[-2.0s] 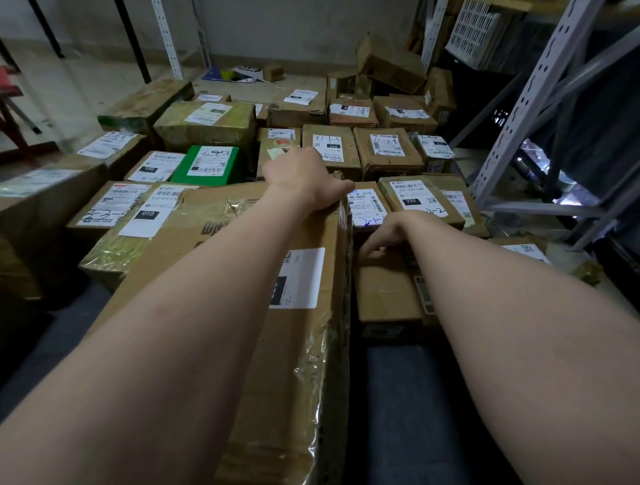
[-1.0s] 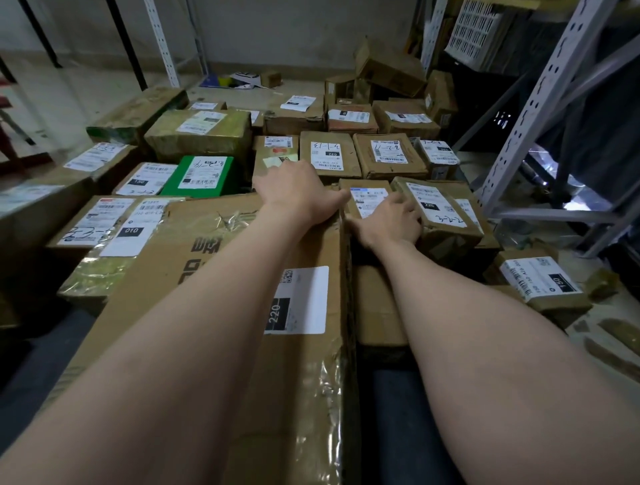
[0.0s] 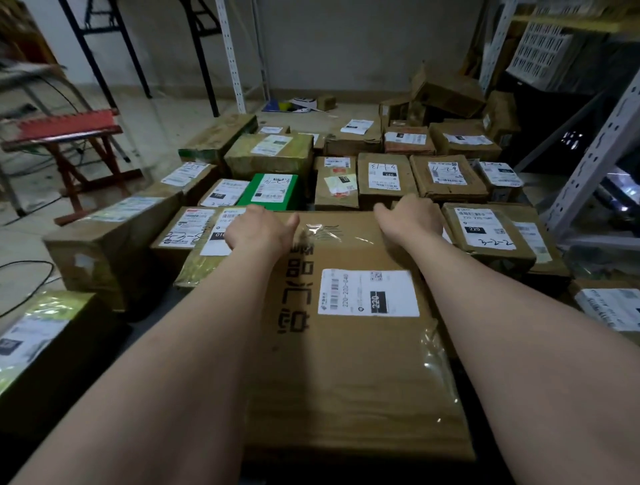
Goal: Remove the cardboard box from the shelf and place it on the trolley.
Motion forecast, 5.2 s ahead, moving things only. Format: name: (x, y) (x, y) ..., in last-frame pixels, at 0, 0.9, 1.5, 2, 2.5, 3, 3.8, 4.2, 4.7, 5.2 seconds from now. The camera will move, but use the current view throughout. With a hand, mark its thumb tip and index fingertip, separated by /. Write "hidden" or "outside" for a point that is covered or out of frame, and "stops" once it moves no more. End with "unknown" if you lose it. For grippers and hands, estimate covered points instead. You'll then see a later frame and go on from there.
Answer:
large flat cardboard box with printed characters: (345, 330) (345, 303) (344, 294) (338, 293) (345, 291) (339, 287) hidden hidden hidden hidden
left hand: (293, 211)/(250, 215) (314, 230)/(267, 215) (309, 209)/(257, 197) (316, 219)/(272, 211) (355, 234)/(329, 206) (375, 251)/(349, 234) unknown
right hand: (380, 204)/(394, 224) (390, 215)/(401, 217) (395, 210)/(405, 217) (389, 216)/(401, 221) (381, 220)/(393, 221) (380, 247)/(387, 238) unknown

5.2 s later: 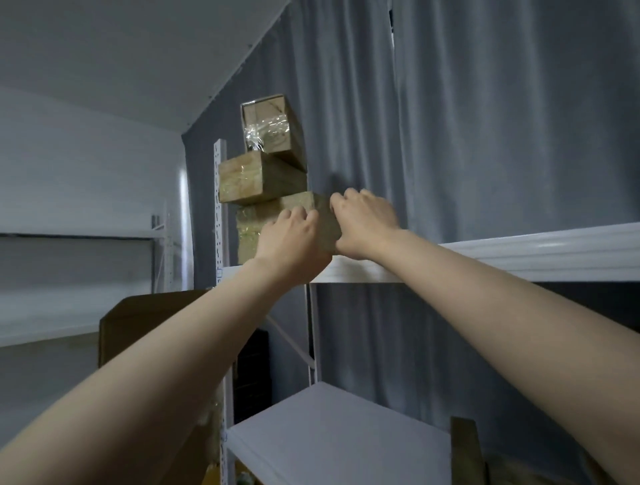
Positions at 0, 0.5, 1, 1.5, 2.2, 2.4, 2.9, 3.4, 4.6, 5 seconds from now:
brown cardboard box with shiny clear tape: (274, 131) (274, 131) (274, 131) (274, 131) (274, 131) (274, 131) (277, 131) (282, 128) (264, 140) (171, 286)
left hand: (327, 243)/(314, 219) (282, 204)/(258, 189) (294, 169)/(263, 151) (290, 149)/(288, 143) (301, 142)/(302, 135) (297, 141)/(299, 134) (303, 151)/(261, 119) (302, 142)/(249, 128) (273, 189)/(203, 144) (185, 353)/(92, 298)
right hand: (336, 236)/(336, 207) (285, 232)/(292, 202) (293, 182)/(303, 166) (306, 179)/(305, 181) (308, 180)/(305, 180) (308, 179)/(306, 180) (313, 181)/(311, 181) (299, 185)/(308, 183) (288, 179)/(285, 185) (223, 272)/(192, 301)

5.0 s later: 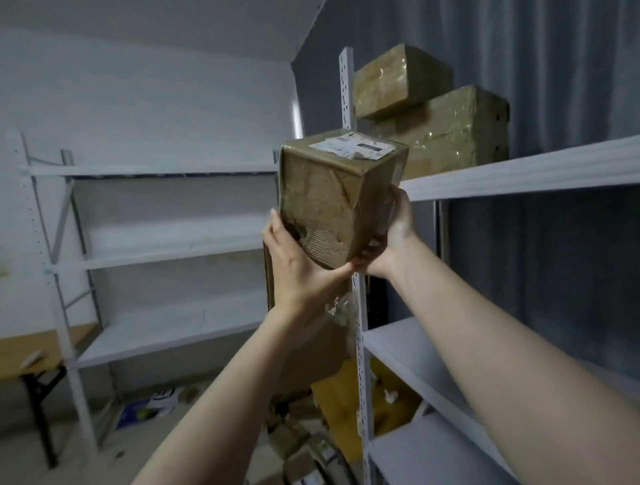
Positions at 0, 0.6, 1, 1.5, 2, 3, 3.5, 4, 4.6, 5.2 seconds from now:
brown cardboard box with shiny clear tape: (340, 195) outside outside outside outside outside outside outside outside outside
left hand: (363, 256)/(276, 207) outside outside outside outside outside outside outside outside outside
right hand: (387, 180)/(351, 213) outside outside outside outside outside outside outside outside outside

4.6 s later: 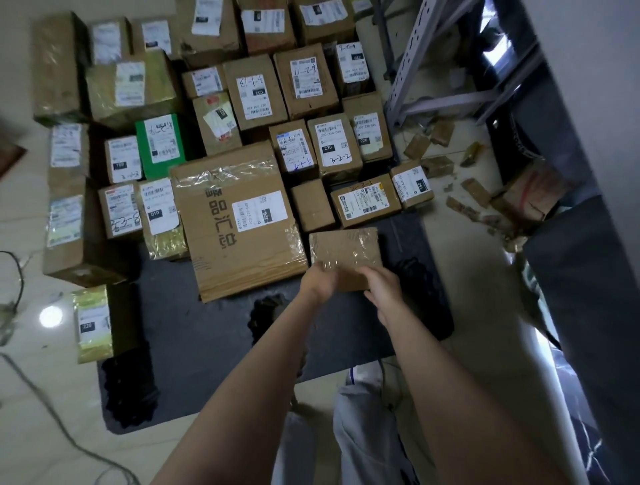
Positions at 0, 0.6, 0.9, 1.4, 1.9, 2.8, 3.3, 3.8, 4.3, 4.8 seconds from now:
left hand: (338, 266)/(329, 266) outside unknown
right hand: (356, 269)/(354, 266) outside unknown

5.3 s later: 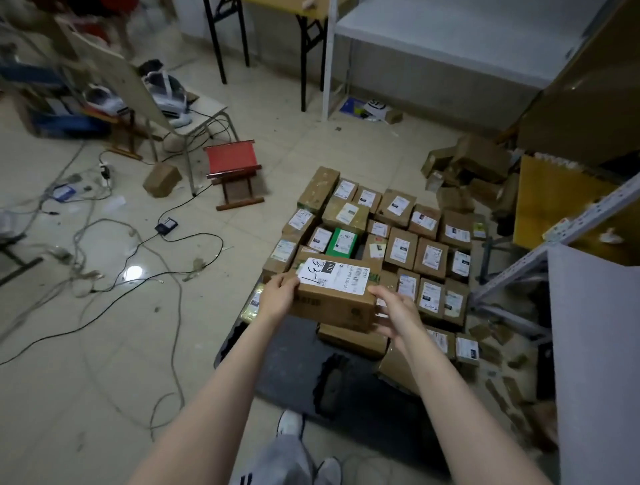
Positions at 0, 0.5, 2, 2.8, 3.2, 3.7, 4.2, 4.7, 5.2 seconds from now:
brown cardboard box with green tape, marked 3-3-1: (335, 292) (297, 305) (287, 305) (287, 298) (289, 299) (290, 290) stops
left hand: (297, 278)/(298, 280) (248, 297)/(247, 295) (266, 282)/(266, 285) (267, 283)/(269, 286) (268, 285)/(269, 286) (274, 282)/(277, 285) (297, 278)/(298, 282) (410, 282)/(413, 291) outside
right hand: (364, 289)/(384, 293) (311, 307)/(325, 317) (277, 314)/(294, 322) (283, 312)/(286, 311) (286, 304)/(284, 307) (288, 301)/(286, 304) (315, 291)/(313, 294) (432, 291)/(432, 282) outside

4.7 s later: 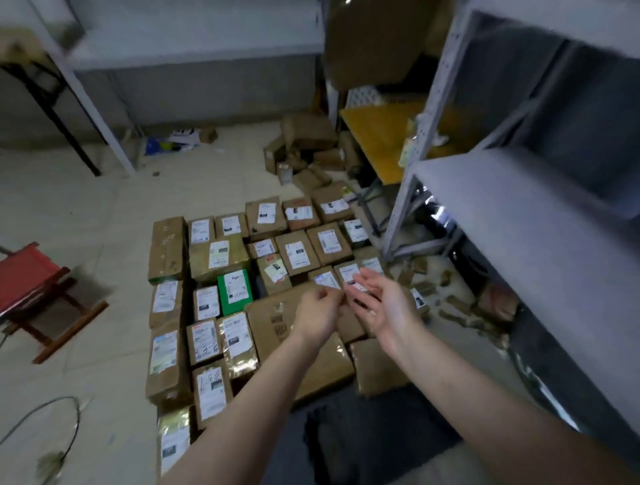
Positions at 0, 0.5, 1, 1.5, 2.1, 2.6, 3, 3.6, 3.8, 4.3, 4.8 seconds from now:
small cardboard box with orange end: hidden hidden hidden hidden hidden hidden hidden outside (578, 183) (403, 363) (442, 386)
left hand: (336, 290)/(348, 299) outside unknown
right hand: (365, 282)/(358, 272) outside unknown

